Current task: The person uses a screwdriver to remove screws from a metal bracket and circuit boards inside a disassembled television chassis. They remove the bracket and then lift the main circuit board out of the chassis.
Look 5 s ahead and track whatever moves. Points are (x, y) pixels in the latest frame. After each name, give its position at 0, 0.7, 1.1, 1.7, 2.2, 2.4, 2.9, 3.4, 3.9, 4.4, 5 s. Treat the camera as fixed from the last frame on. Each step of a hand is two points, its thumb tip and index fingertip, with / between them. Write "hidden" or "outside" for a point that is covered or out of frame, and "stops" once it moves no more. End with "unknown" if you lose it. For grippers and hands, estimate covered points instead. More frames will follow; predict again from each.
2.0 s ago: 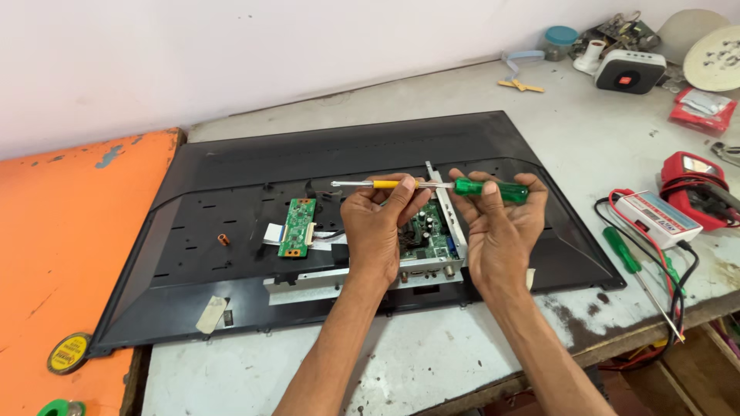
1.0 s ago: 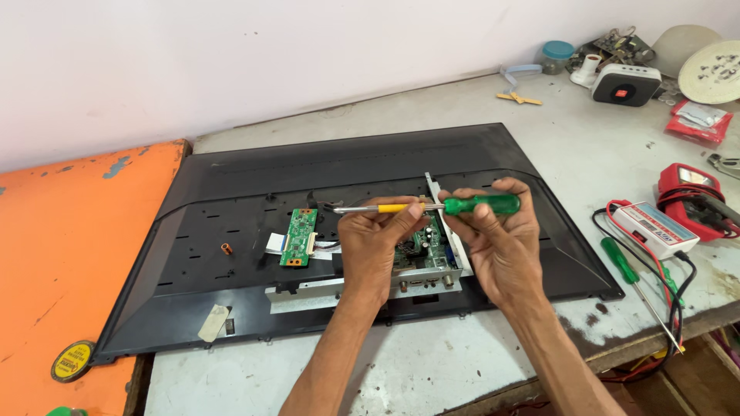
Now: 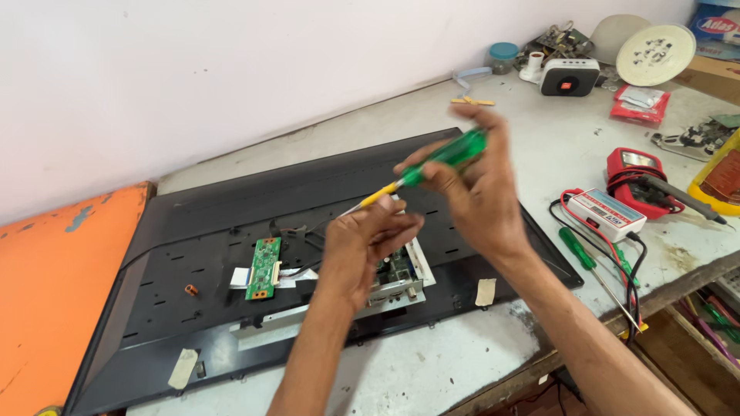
green-handled screwdriver with yellow sleeve: (414, 176) (463, 176) (440, 185) (436, 186) (427, 187) (426, 192) (429, 194) (433, 194) (437, 190) (401, 139) (390, 138)
left hand: (385, 200)/(404, 208) (306, 227)/(308, 201) (350, 250)/(359, 239) (360, 243)/(365, 219) (402, 281)/(411, 232) (403, 282)/(410, 228) (401, 283)/(409, 226) (382, 267)/(398, 206) (383, 269)/(399, 209) (376, 205)/(387, 160) (372, 199)/(386, 165)
right hand: (426, 161)/(451, 108) (461, 161)/(478, 87) (433, 169)/(445, 102) (426, 166)/(439, 106) (410, 182)/(430, 122) (406, 188)/(428, 127) (411, 186)/(435, 130) (424, 185)/(438, 133) (428, 174)/(452, 125) (381, 132)/(395, 87) (371, 130)/(384, 84)

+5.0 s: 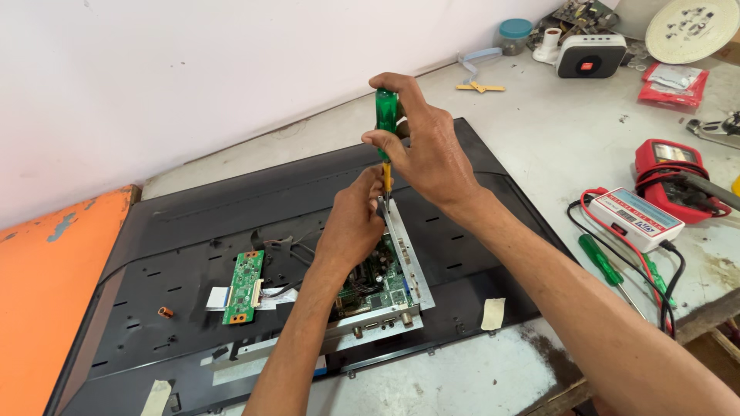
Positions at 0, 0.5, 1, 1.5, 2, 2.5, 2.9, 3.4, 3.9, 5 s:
green-handled screwdriver with yellow sleeve: (386, 143) (380, 145) (378, 142) (374, 150) (380, 154) (373, 155) (375, 154) (375, 154) (373, 151) (372, 145)
left hand: (370, 211)/(384, 171) (376, 202)/(385, 169) (379, 195)/(385, 192) (381, 178)/(387, 173) (389, 184)/(393, 182) (385, 183)/(389, 166) (384, 182)/(394, 168) (390, 178)/(393, 156) (391, 179)/(391, 171) (398, 186)/(381, 185)
right hand: (362, 137)/(374, 82) (350, 145)/(366, 84) (340, 151)/(361, 92) (358, 135)/(342, 88) (363, 132)/(344, 102) (348, 135)/(331, 93) (352, 133)/(344, 96) (353, 120)/(335, 78) (350, 119)/(337, 81) (357, 143)/(360, 65)

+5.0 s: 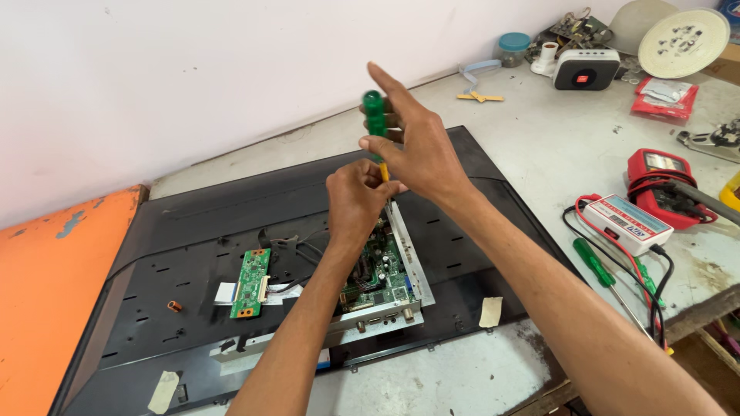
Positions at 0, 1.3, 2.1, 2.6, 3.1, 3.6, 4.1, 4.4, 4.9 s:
green-handled screwdriver with yellow sleeve: (379, 146) (402, 174) (438, 209) (443, 211) (447, 214) (448, 224) (450, 222) (442, 222) (427, 216)
left hand: (402, 185)/(386, 184) (429, 214)/(426, 208) (437, 248)/(429, 235) (438, 250)/(437, 230) (440, 255)/(430, 226) (430, 329)/(410, 239) (429, 325)/(411, 254) (432, 326)/(414, 252) (419, 247)/(424, 212)
right hand: (365, 143)/(371, 69) (536, 175)/(524, 154) (442, 199)/(447, 132) (446, 199)/(457, 132) (437, 203)/(466, 145) (448, 219)/(442, 169) (439, 210)/(440, 149) (432, 209)/(431, 145) (429, 199)/(417, 141)

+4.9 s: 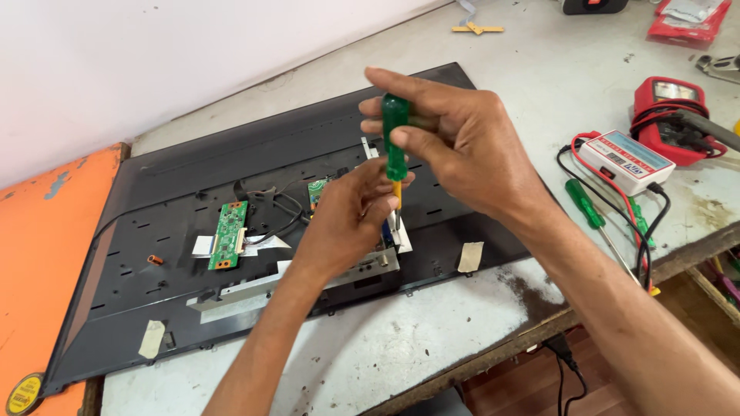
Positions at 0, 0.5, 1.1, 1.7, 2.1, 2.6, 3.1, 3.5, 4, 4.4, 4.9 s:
green-handled screwdriver with yellow sleeve: (397, 165) (466, 134) (507, 185) (502, 186) (485, 190) (462, 169) (459, 161) (459, 161) (459, 161) (459, 161) (398, 84)
short silver metal bracket: (394, 220) (394, 220) (394, 220) (381, 203) (378, 201) (386, 177) (373, 150) (398, 139) (543, 132) (545, 107) (545, 107)
left hand: (395, 200)/(401, 163) (400, 231)/(396, 222) (385, 234)/(381, 227) (354, 214)/(383, 208) (354, 217)/(369, 218) (372, 198)/(379, 194) (364, 163)/(370, 156) (385, 147)/(392, 144) (543, 129)/(558, 120) (367, 153)/(377, 93) (295, 186)/(302, 151)
right hand: (392, 144)/(375, 77) (462, 94)/(483, 44) (500, 208)/(510, 206) (503, 203)/(502, 199) (490, 221)/(478, 212) (426, 244)/(425, 210) (415, 241)/(416, 211) (416, 222)/(417, 221) (577, 152)/(571, 146) (516, 199)/(461, 170) (434, 102)/(429, 73)

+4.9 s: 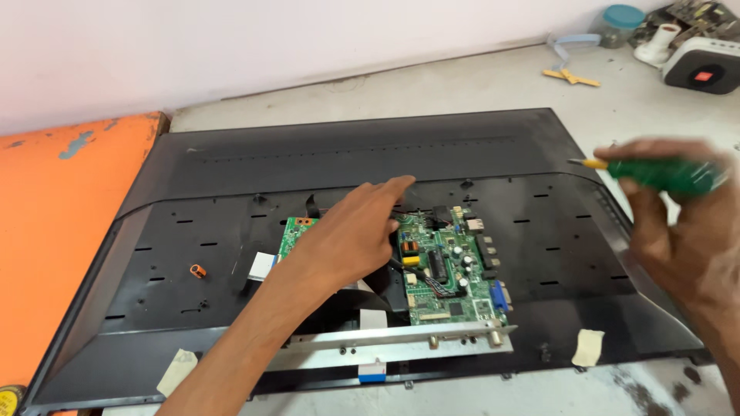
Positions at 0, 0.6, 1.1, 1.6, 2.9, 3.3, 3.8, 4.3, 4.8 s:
green-handled screwdriver with yellow sleeve: (642, 171) (479, 120) (446, 140) (434, 102) (436, 139) (444, 149) stops
left hand: (388, 227)/(401, 185) (364, 189)/(368, 152) (364, 217)/(385, 177) (348, 191)/(347, 144) (425, 197)/(416, 199) (428, 203)/(417, 203) (427, 202)/(420, 179) (433, 197)/(432, 193) (431, 194)/(428, 184)
right hand: (615, 183)/(632, 151) (503, 143)/(508, 129) (485, 166)/(484, 161) (463, 127)/(503, 57) (419, 139)/(440, 50) (425, 129)/(437, 68) (418, 129)/(421, 58) (420, 119)/(409, 51) (418, 132)/(422, 69)

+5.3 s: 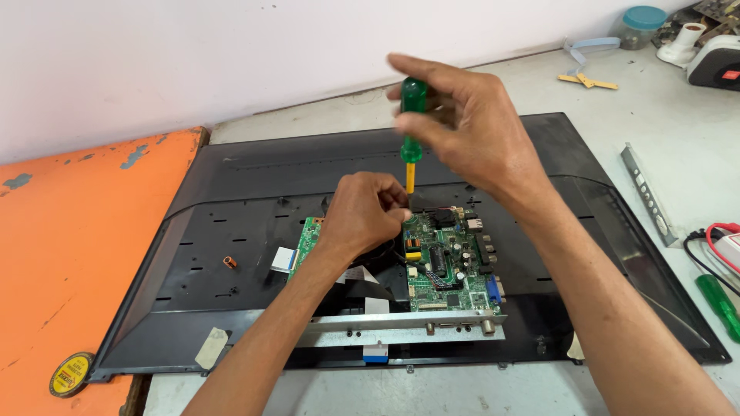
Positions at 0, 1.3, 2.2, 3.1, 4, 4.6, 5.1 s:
green-handled screwdriver with yellow sleeve: (412, 146) (437, 132) (600, 58) (379, 217) (391, 232) (403, 248) (408, 247)
left hand: (406, 217)/(402, 207) (406, 214)/(392, 211) (622, 211)/(630, 207) (404, 265)/(403, 253) (406, 275)/(411, 271) (418, 290)/(409, 275) (428, 284)/(410, 265)
right hand: (399, 125)/(391, 58) (444, 104)/(406, 48) (548, 42)/(557, 15) (356, 206)/(341, 153) (354, 232)/(370, 171) (385, 253)/(358, 190) (375, 240)/(364, 179)

